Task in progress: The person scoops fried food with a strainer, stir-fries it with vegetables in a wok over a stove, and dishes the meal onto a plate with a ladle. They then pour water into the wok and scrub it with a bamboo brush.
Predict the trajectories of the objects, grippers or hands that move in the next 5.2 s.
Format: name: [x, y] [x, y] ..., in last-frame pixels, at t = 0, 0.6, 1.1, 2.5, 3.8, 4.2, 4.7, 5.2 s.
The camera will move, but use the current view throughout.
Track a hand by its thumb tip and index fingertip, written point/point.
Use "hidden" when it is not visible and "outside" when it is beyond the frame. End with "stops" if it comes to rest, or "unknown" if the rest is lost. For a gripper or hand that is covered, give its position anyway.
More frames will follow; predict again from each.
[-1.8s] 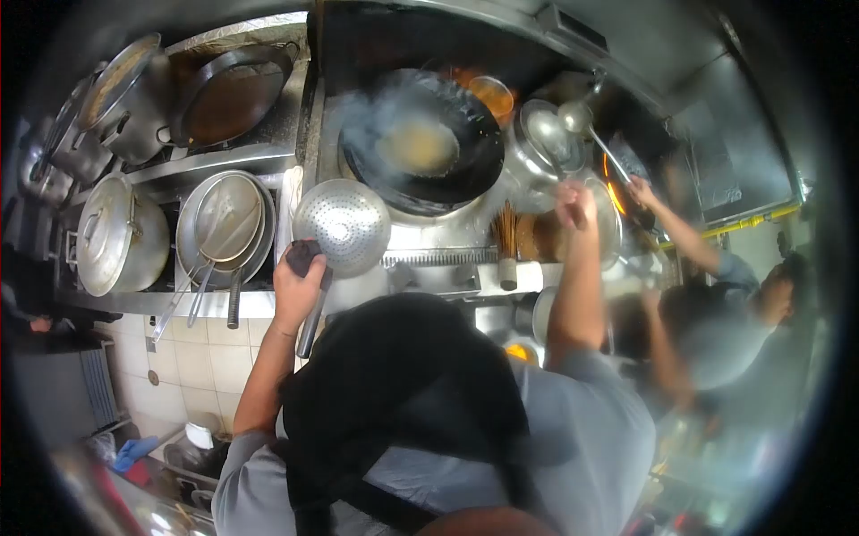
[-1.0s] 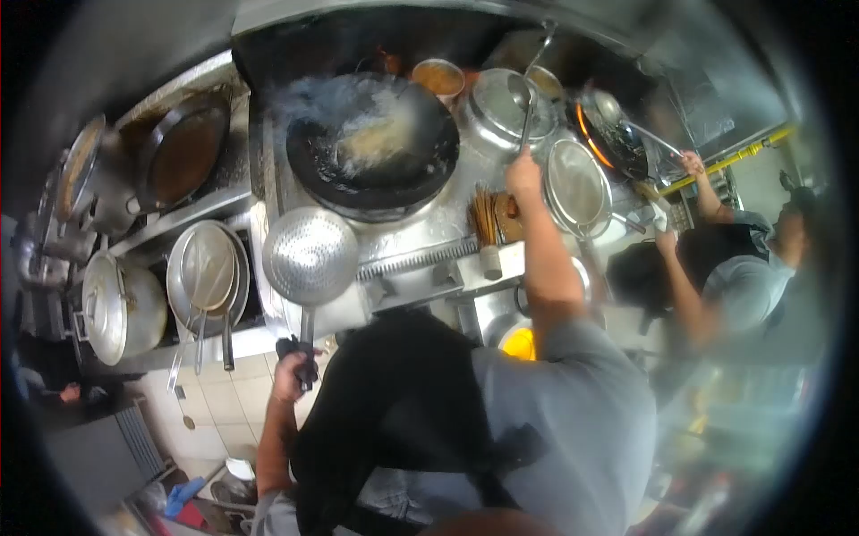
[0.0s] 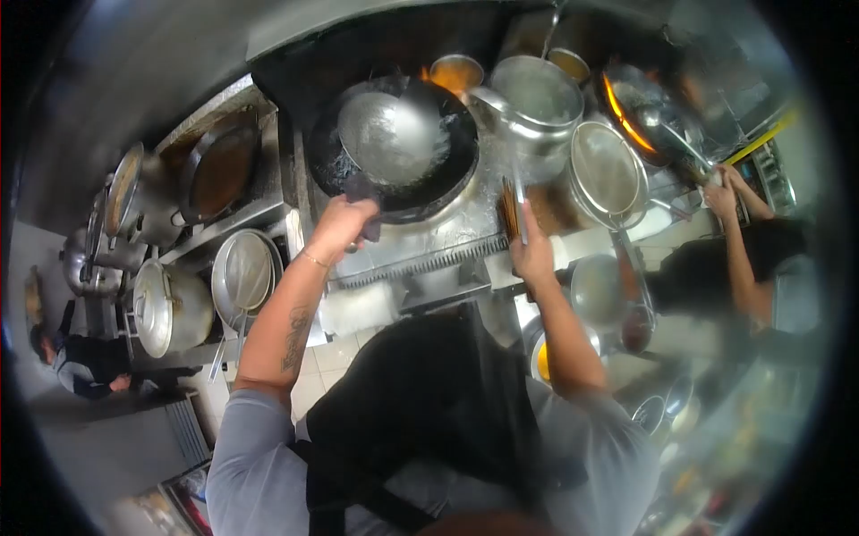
large perforated metal strainer: [389, 138] [295, 149] [267, 174] [331, 258] [339, 258] stops
long metal ladle with wooden grip: [511, 154] [503, 200] stops
bamboo wok brush: [510, 214] [489, 230] [381, 256] [413, 133] [362, 140] [484, 99] [511, 154] [514, 272]
dark cloth: [362, 205] [302, 276] [279, 304] [323, 351] [335, 258] [401, 219] [367, 230] [359, 227]
left hand: [375, 203]/[376, 212] [305, 277]/[291, 263] [286, 308]/[269, 292] [328, 347]/[327, 334] [334, 246]/[343, 251] [387, 202]/[400, 213] [376, 222]/[375, 226] [374, 223]/[374, 231]
right hand: [519, 232]/[526, 195] [508, 265]/[501, 228] [402, 257]/[407, 255] [417, 145]/[425, 139] [366, 157]/[375, 155] [506, 125]/[504, 117] [536, 191]/[543, 163] [522, 306]/[527, 291]

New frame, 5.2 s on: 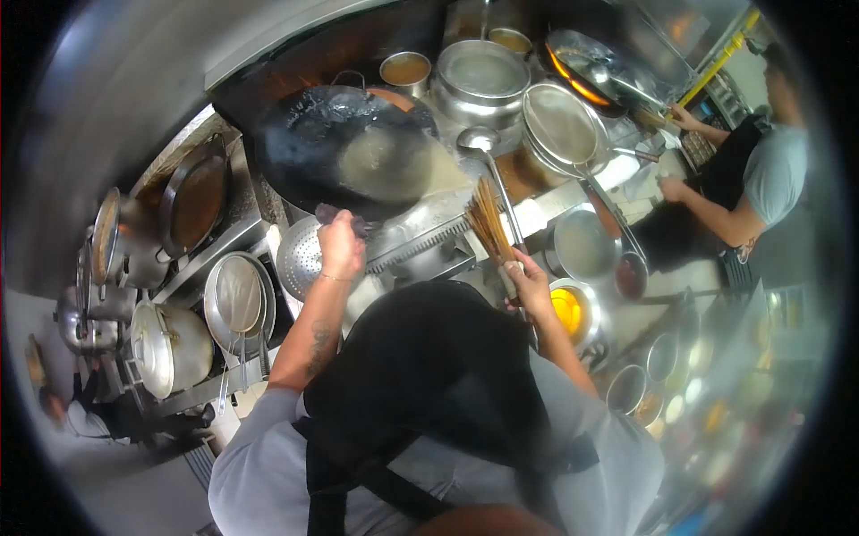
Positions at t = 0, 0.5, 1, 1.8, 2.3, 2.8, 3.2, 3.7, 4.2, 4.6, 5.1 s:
long metal ladle with wooden grip: [499, 188] [499, 188] [500, 184] [504, 98] [498, 98] [497, 174] [485, 176] [487, 93] [449, 117] [438, 121] [485, 90]
bamboo wok brush: [494, 236] [501, 185] [480, 196] stops
large black wok: [346, 150] [349, 123] [338, 150] [359, 140] stops
dark cloth: [336, 217] [329, 201] [321, 257] [379, 203] [339, 288] [326, 292] [366, 304] [294, 337] [382, 214] [394, 199] [393, 200]
left hand: [349, 211]/[351, 219] [338, 204]/[336, 203] [332, 253]/[322, 247] [375, 189]/[381, 196] [331, 270]/[344, 281] [327, 276]/[333, 284] [375, 299]/[382, 301] [294, 324]/[301, 328] [385, 224]/[381, 197] [391, 208]/[391, 195] [392, 211]/[391, 192]
right hand: [508, 263]/[511, 251] [513, 226]/[518, 207] [515, 234]/[528, 227] [508, 152]/[513, 124] [502, 111]/[503, 112] [504, 210]/[515, 186] [502, 251]/[513, 211] [486, 112]/[487, 116] [492, 146]/[492, 139] [475, 188]/[475, 157] [492, 102]/[498, 104]

